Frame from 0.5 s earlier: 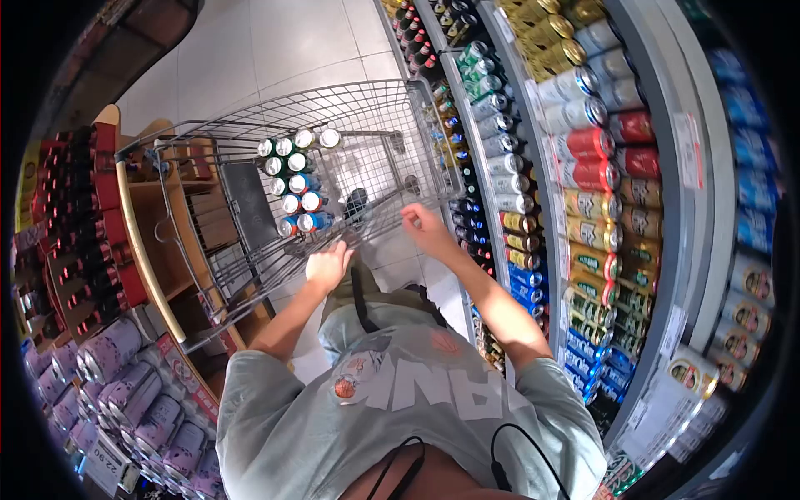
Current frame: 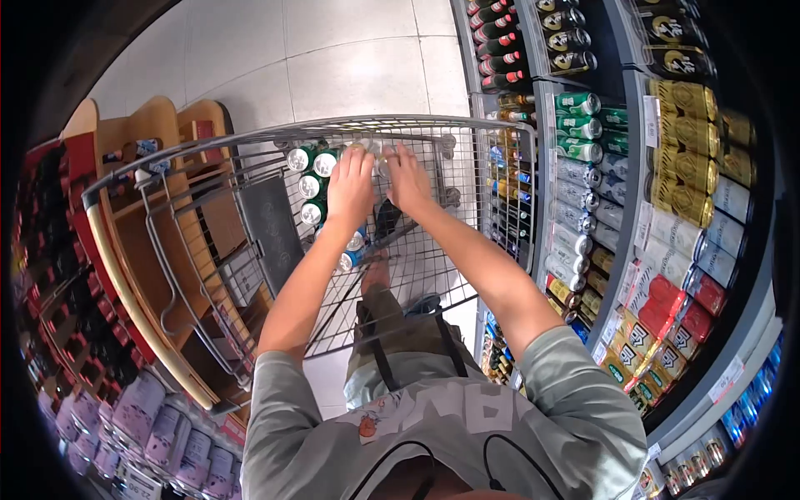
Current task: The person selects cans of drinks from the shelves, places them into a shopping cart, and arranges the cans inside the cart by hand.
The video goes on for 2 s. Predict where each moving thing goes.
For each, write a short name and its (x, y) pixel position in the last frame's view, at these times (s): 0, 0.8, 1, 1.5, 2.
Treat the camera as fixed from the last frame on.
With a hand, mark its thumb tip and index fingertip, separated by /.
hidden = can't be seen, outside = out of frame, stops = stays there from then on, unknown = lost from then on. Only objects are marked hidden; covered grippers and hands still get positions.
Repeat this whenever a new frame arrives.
white and gold beer can: (364, 150) (456, 218) (569, 347) outside outside
white and gold beer can: (388, 160) (556, 317) (598, 439) outside outside
left hand: (370, 189)/(373, 159) (431, 203)/(440, 171) (523, 292)/(551, 259) outside outside
right hand: (391, 186)/(389, 152) (534, 312)/(560, 278) (566, 414)/(600, 391) outside outside

